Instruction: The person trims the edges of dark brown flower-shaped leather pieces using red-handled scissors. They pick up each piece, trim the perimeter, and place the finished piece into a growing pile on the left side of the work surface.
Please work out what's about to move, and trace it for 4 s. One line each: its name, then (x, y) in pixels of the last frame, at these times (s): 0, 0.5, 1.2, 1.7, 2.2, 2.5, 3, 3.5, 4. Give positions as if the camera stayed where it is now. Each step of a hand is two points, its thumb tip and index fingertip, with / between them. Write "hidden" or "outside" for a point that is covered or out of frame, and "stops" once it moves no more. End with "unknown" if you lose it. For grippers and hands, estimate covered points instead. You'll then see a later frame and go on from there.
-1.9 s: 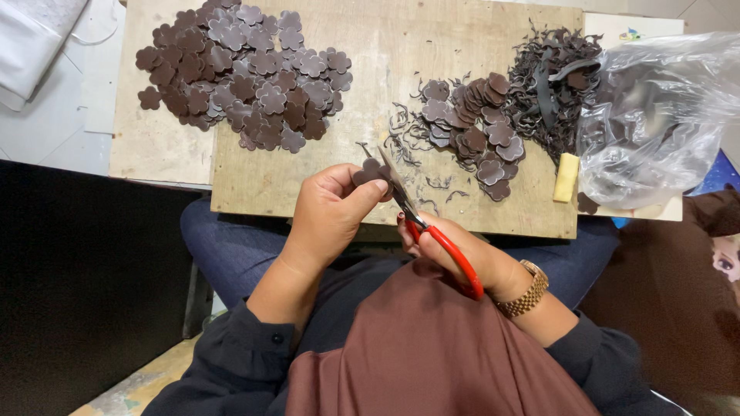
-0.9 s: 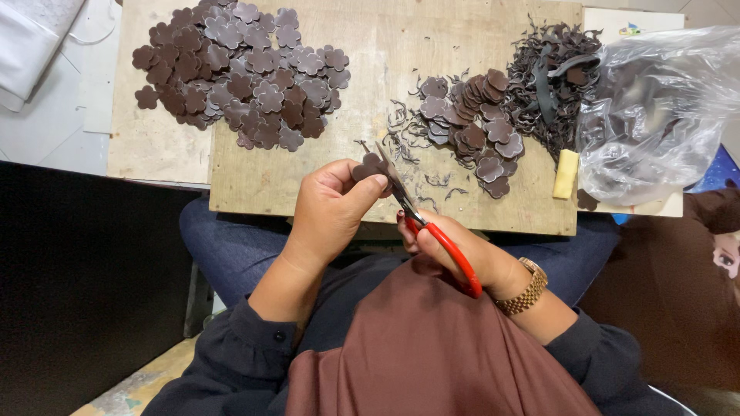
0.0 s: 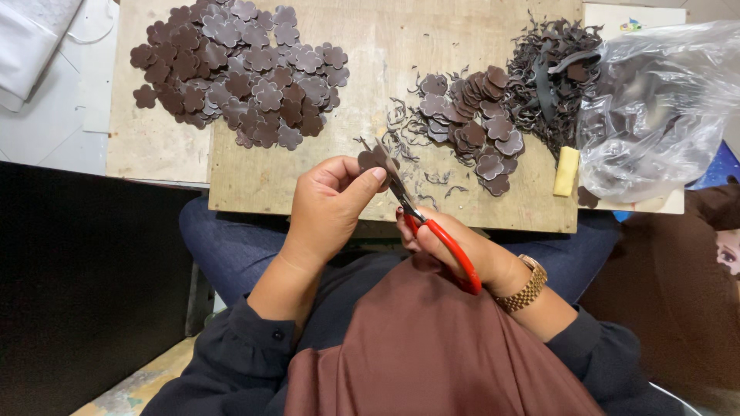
brown leather flower piece: (375, 165) (374, 163) (382, 174) stops
right hand: (424, 229)/(414, 244) (417, 226)/(413, 242) (423, 225)/(396, 236) (423, 222)/(398, 236) (422, 223)/(396, 238) (424, 220)/(394, 232) (426, 222)/(398, 237) (420, 212)/(414, 236) (419, 214)/(418, 236)

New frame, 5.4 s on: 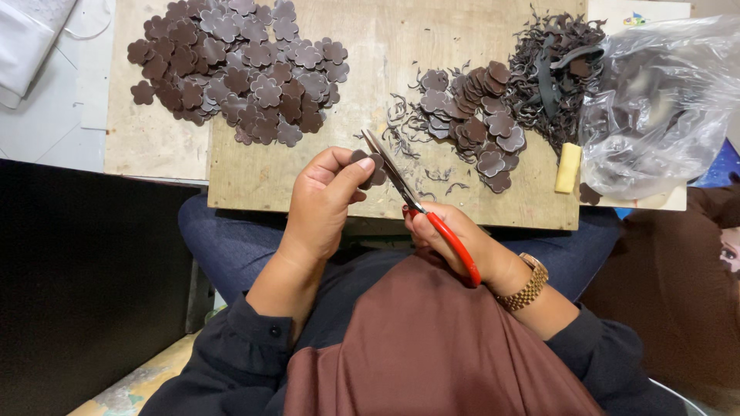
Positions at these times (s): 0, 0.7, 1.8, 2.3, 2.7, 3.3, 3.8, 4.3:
red-handled scissors: (416, 208) (416, 210) (418, 208) (417, 209) (415, 208) (422, 203) (462, 178) (498, 176)
brown leather flower piece: (369, 168) (370, 173) (375, 171) (373, 171) (364, 169) (364, 166) (373, 167) (272, 90)
left hand: (365, 164)/(365, 167) (367, 166)/(366, 169) (372, 166)/(371, 171) (369, 166)/(369, 171) (362, 163)/(361, 166) (363, 167)/(370, 166) (360, 166)/(378, 162) (295, 76)/(258, 68)
right hand: (414, 219)/(420, 238) (418, 222)/(413, 241) (422, 217)/(414, 240) (418, 218)/(415, 240) (417, 219)/(420, 242) (424, 213)/(418, 235) (472, 178)/(446, 207) (500, 172)/(471, 191)

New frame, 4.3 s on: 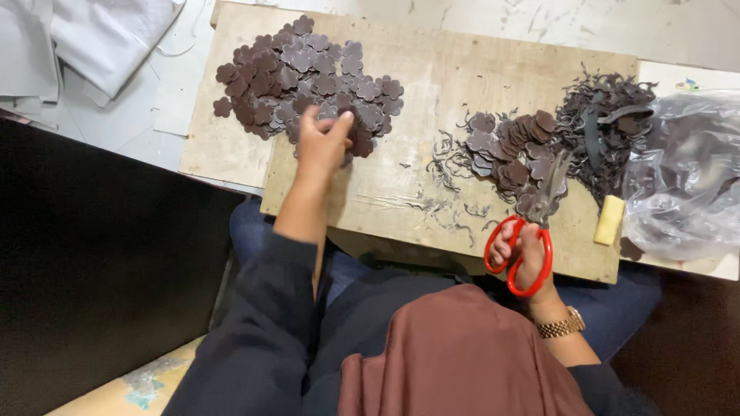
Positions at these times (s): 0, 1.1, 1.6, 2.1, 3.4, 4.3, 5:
red-handled scissors: (535, 220) (590, 222) (587, 212) (588, 216) stops
left hand: (352, 106)/(320, 96) (501, 157)/(463, 107) (505, 176)/(491, 141) (502, 198)/(508, 172) (479, 191)/(479, 188) (466, 225)/(467, 206) (476, 227)/(472, 199)
right hand: (538, 216)/(506, 231) (568, 212)/(550, 223) (559, 202)/(545, 216) (556, 209)/(547, 224) (562, 212)/(550, 229) stops

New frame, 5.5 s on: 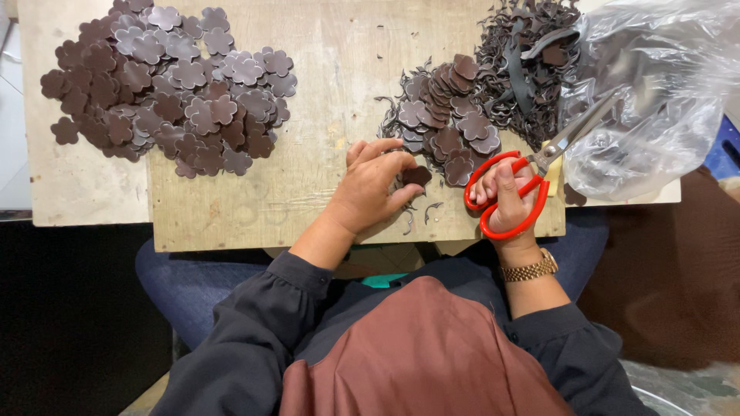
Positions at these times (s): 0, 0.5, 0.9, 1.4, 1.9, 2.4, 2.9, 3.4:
red-handled scissors: (533, 162) (533, 161) (533, 161) (530, 164) (530, 163) (532, 163) (506, 176) (525, 169)
left hand: (419, 190)/(412, 168) (418, 187)/(412, 167) (408, 180)/(412, 167) (407, 181)/(410, 166) (407, 178)/(410, 161) (403, 171)/(407, 154) (412, 177)/(409, 156) (407, 181)/(409, 162)
right hand: (505, 165)/(500, 181) (504, 166)/(500, 180) (503, 166)/(498, 182) (500, 166)/(496, 184) (501, 166)/(497, 182) (501, 166)/(498, 181) (466, 185)/(474, 190) (492, 171)/(487, 183)

